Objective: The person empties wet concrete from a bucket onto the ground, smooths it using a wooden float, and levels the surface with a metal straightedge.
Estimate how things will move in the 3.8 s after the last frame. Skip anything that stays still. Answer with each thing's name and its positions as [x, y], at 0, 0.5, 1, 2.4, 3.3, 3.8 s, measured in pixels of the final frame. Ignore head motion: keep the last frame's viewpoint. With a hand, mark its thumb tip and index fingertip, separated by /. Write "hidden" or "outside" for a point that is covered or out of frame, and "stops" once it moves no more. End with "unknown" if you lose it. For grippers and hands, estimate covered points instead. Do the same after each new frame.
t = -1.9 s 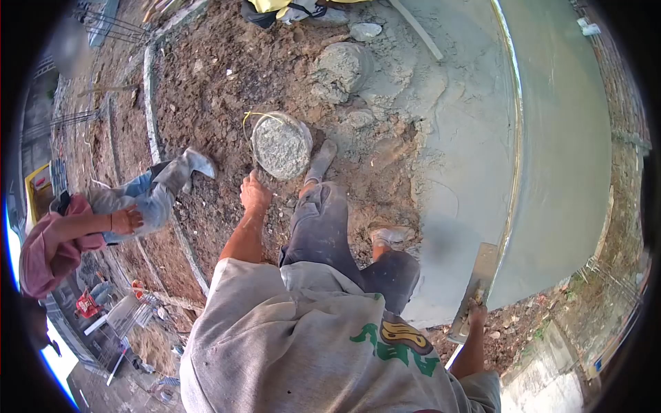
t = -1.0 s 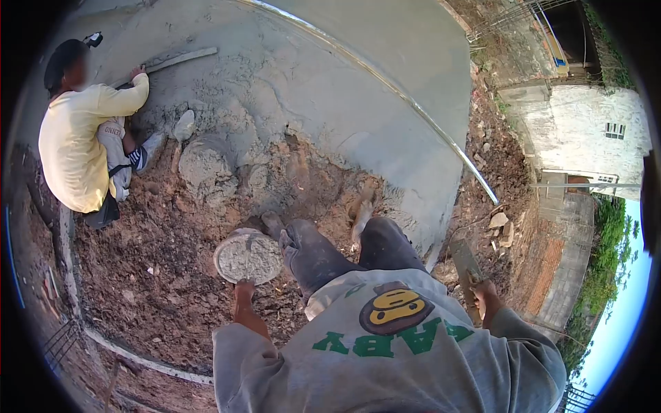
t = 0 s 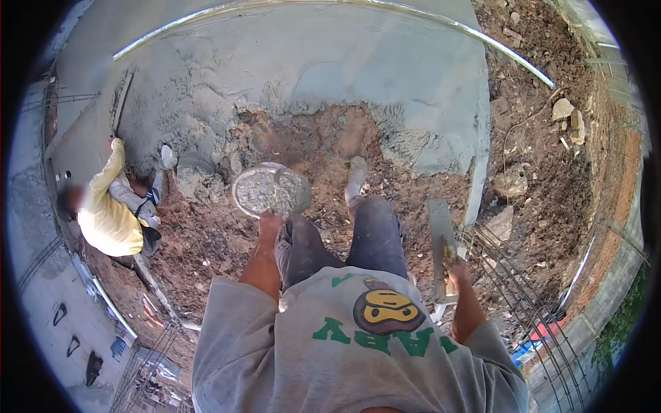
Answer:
red cement-stained bucket with yellow handle: [271, 191] [359, 149] [324, 134] [303, 133] [354, 138] [370, 140]
long wooden hand float: [443, 249] [448, 258] [404, 201] [388, 210] stops
left hand: [279, 210]/[274, 213] [349, 165]/[340, 167] [272, 142]/[269, 147] [268, 141]/[260, 136] [316, 136]/[312, 136] [338, 118]/[331, 121]
right hand: [443, 260]/[446, 260] [445, 271]/[447, 273] [398, 214]/[407, 219] [352, 137]/[347, 137] [411, 155]/[401, 151] [413, 169]/[405, 165]

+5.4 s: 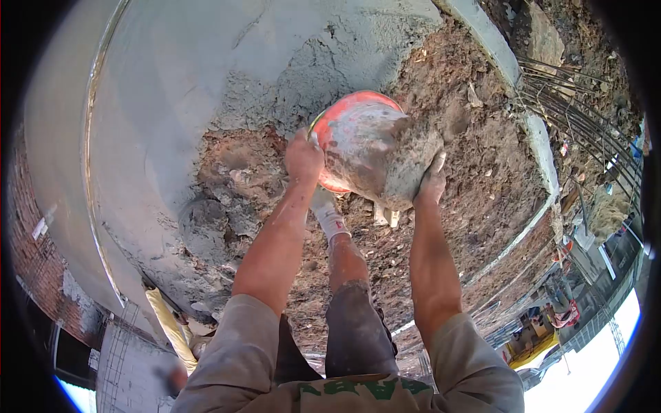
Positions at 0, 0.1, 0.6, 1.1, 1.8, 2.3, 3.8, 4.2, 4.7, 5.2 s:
red cement-stained bucket with yellow handle: [374, 148] [393, 151] [325, 150] [320, 150] [236, 314] [244, 375] hidden hidden hidden hidden
long wooden hand float: [386, 214] [386, 214] [386, 214] [386, 214] [386, 214] [386, 214] [386, 214] [386, 214] [390, 183] [190, 275]
left hand: [318, 137]/[314, 140] [327, 134]/[321, 134] [265, 155]/[262, 160] [262, 157]/[262, 155] [260, 359]/[277, 339] [256, 384]/[259, 376] [263, 389]/[264, 385] [273, 356]/[274, 348] [295, 296]/[293, 290] [203, 286]/[203, 284]
right hand: [440, 158]/[433, 164] [472, 176]/[453, 168] [402, 147]/[407, 157] [417, 163]/[421, 154] [464, 202]/[446, 203] [324, 339]/[351, 311] [432, 336]/[439, 321] [396, 228]/[402, 217] [394, 192]/[402, 184] [208, 292]/[208, 282]

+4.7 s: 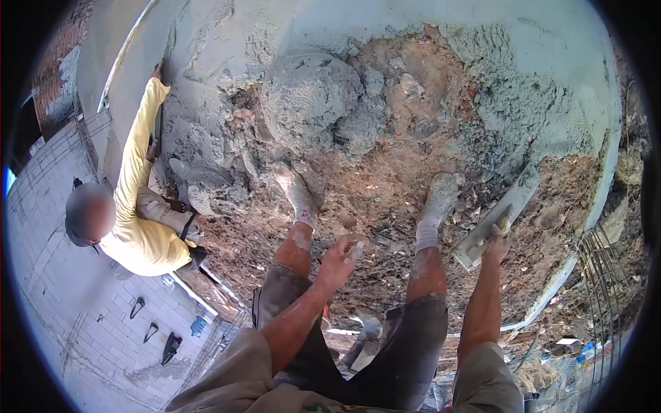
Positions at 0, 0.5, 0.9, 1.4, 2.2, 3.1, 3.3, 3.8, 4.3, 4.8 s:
long wooden hand float: [499, 218] [270, 116] [373, 87] [398, 118] [227, 142] [371, 78] [411, 75] [526, 94] [381, 47] [239, 129]
left hand: [359, 249]/[357, 239] [270, 145]/[262, 143] [378, 107]/[357, 109] [416, 160]/[393, 153] [238, 159]/[231, 165] [379, 104]/[361, 102] [422, 101]/[402, 97] [424, 152]/[419, 144] [331, 206]/[331, 197] [243, 170]/[248, 164]
right hand: [493, 227]/[497, 225] [261, 159]/[273, 147] [352, 121]/[365, 119] [396, 172]/[399, 163] [240, 173]/[246, 162] [363, 118]/[373, 119] [403, 115]/[411, 114] [515, 122]/[518, 117] [392, 80]/[397, 81] [256, 163]/[260, 141]

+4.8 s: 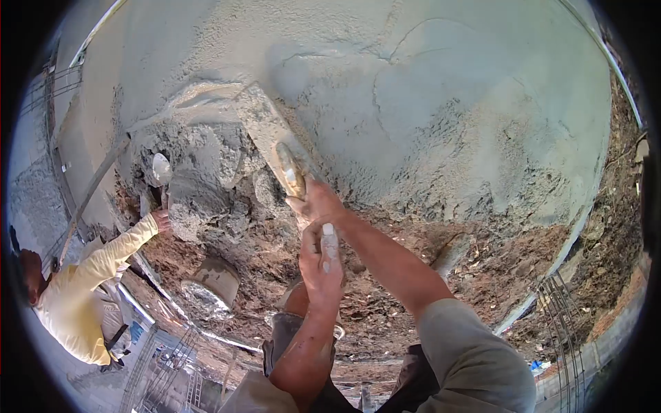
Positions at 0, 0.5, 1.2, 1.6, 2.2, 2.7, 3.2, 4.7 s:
long wooden hand float: [283, 153] [436, 125] [304, 160] [394, 66] [391, 128] [278, 128] [230, 143] [546, 103]
left hand: [332, 232]/[329, 220] [371, 238]/[368, 228] [322, 211]/[328, 198] [445, 205]/[432, 191] [431, 234]/[413, 213] [415, 274]/[400, 237] [255, 282]/[263, 228] [539, 234]/[529, 216]
right hand: [301, 204]/[308, 176] [426, 158]/[437, 153] [327, 195]/[330, 172] [398, 85]/[411, 88] [410, 163]/[411, 161] [284, 148]/[301, 137] [231, 165]/[253, 150] [546, 100]/[538, 106]

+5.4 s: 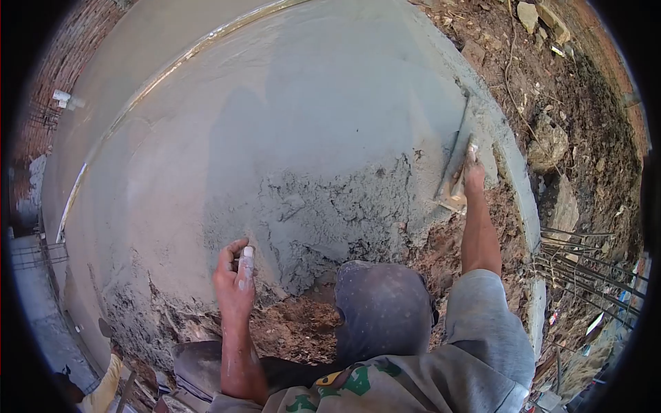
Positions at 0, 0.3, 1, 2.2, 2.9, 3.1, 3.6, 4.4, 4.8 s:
long wooden hand float: [464, 155] [483, 154] [288, 110] [217, 307] [224, 207] [193, 265] [191, 197] [258, 172] [171, 230]
left hand: [247, 254]/[245, 243] [241, 254]/[234, 245] [224, 328]/[210, 308] [236, 359]/[217, 336] [246, 352]/[229, 327] [236, 358]/[219, 332] [232, 341]/[218, 314] [246, 340]/[230, 314] [233, 353]/[217, 324]
right hand: [467, 149]/[465, 158] [488, 151]/[485, 155] [292, 107]/[300, 105] [237, 317]/[235, 294] [221, 230]/[238, 211] [206, 282]/[213, 258] [189, 214]/[205, 198] [265, 190]/[270, 183] [172, 240]/[177, 224]

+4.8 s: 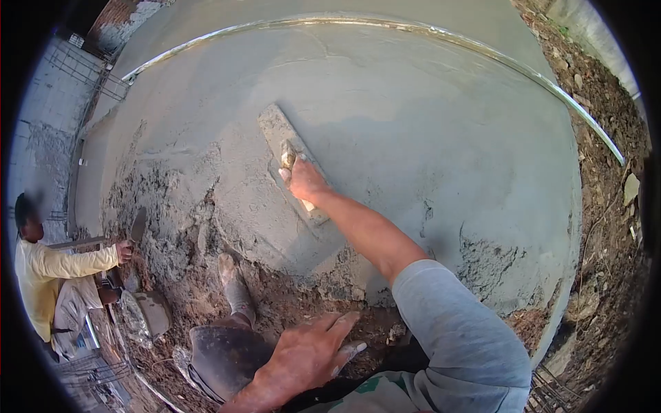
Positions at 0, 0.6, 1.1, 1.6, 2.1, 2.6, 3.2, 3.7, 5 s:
long wooden hand float: [292, 163] [494, 144] [546, 256] [434, 225] [549, 239] [552, 275] [540, 269] [550, 236] [565, 261]
left hand: [350, 352]/[355, 315] [374, 327]/[382, 298] [398, 317]/[401, 295] [412, 307]/[411, 288] [417, 298]/[417, 281] [408, 301]/[409, 286] [438, 294]/[434, 280] [467, 288]/[460, 274] [429, 286]/[423, 276]
right hand: [288, 175]/[302, 162] [492, 130]/[493, 144] [552, 250]/[546, 257] [433, 248]/[440, 234] [550, 243]/[550, 246] [559, 275]/[553, 274] [536, 281]/[534, 280] [547, 250]/[548, 252] [568, 266]/[563, 263]

